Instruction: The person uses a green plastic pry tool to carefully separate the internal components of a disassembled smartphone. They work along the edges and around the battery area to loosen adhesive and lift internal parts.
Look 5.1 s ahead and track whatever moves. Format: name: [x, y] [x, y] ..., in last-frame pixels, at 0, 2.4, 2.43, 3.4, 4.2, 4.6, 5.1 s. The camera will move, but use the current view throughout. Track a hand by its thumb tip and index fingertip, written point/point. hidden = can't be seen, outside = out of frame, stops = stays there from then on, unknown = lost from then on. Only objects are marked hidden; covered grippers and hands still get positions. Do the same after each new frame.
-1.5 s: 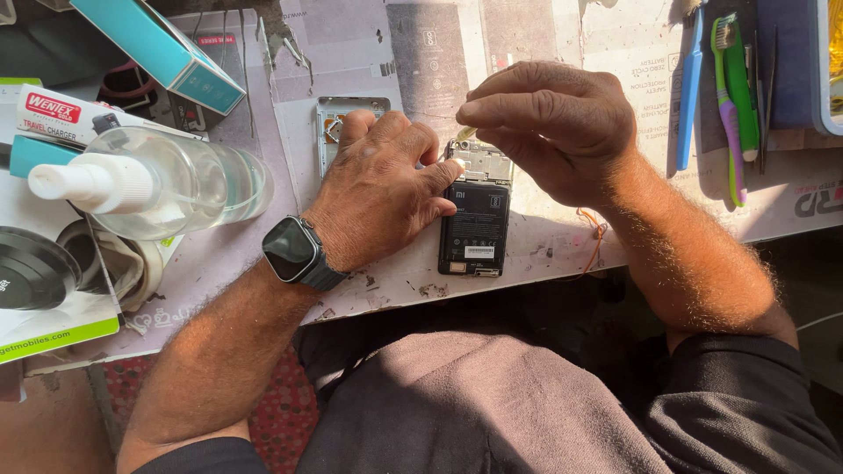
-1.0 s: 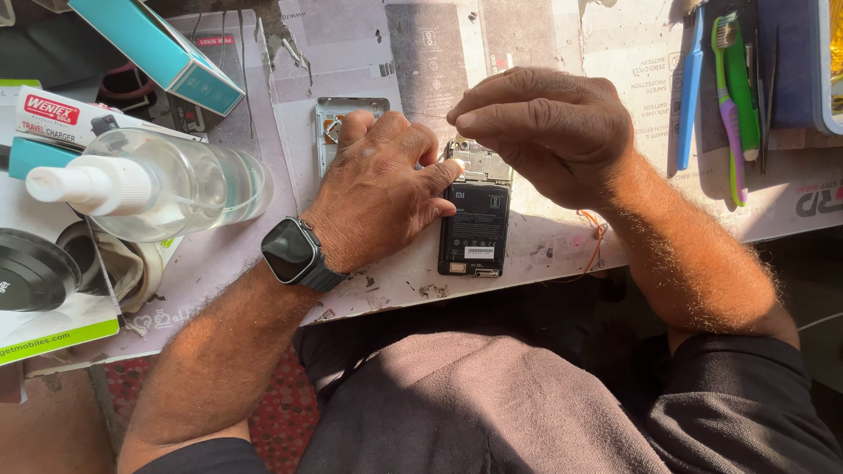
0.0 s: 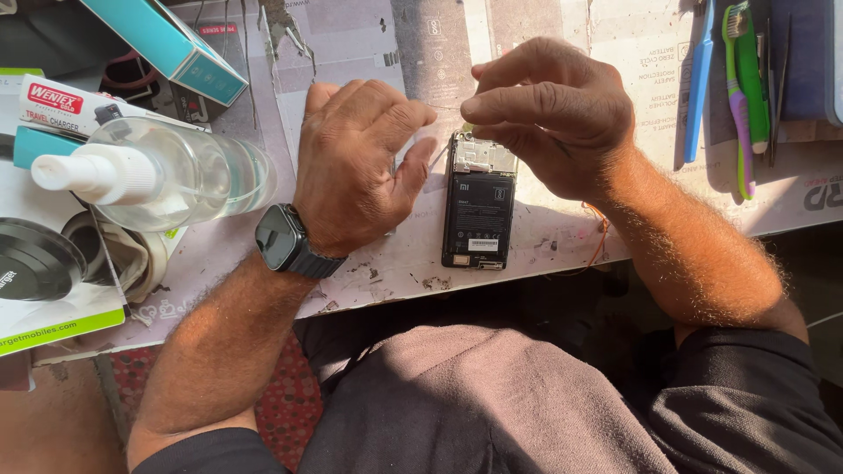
green screwdriver-style pry tool: [470, 124] hidden hidden hidden [531, 215] [514, 224] [500, 222]
left hand: [438, 150]/[437, 122] [451, 181]/[463, 149] [451, 183]/[465, 146] [456, 183]/[449, 165] [463, 183]/[449, 168] [464, 180]/[458, 155] [468, 175]/[475, 132]

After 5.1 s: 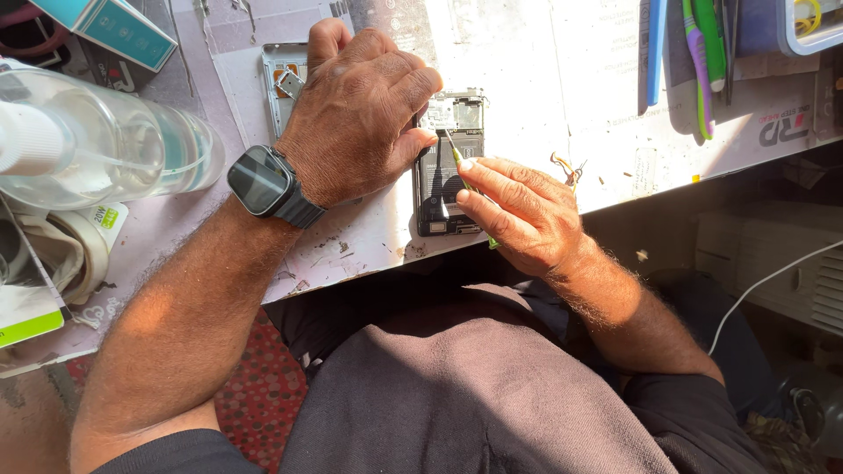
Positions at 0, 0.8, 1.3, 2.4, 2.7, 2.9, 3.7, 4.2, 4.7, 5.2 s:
green screwdriver-style pry tool: [472, 188] [478, 198] [529, 216] [549, 198] [565, 190] [576, 181] [597, 196] [595, 147] [562, 143] [555, 154]
metal motherboard cover plate: [453, 111] [449, 115] [438, 114] [300, 108] stops
opened smartphone with black battery: [450, 162] [448, 166] [447, 175] [447, 175] [447, 175] [447, 175] [447, 175] [447, 142] [460, 122] [460, 115]
left hand: [434, 140]/[439, 90] [433, 144]/[448, 60] [426, 141]/[442, 57] [339, 161]/[288, 115] [421, 194]/[414, 113] [435, 223]/[449, 119] [424, 206]/[433, 157] [425, 206]/[421, 168] [442, 169]/[446, 140] [439, 167]/[441, 139]
right hand: [464, 206]/[466, 191] [469, 211]/[477, 201] [502, 213]/[529, 206] [528, 199]/[549, 188] [553, 199]/[573, 178] [577, 199]/[592, 172] [588, 201]/[631, 156] [570, 154]/[649, 109] [542, 145]/[618, 107] [538, 159]/[607, 129]

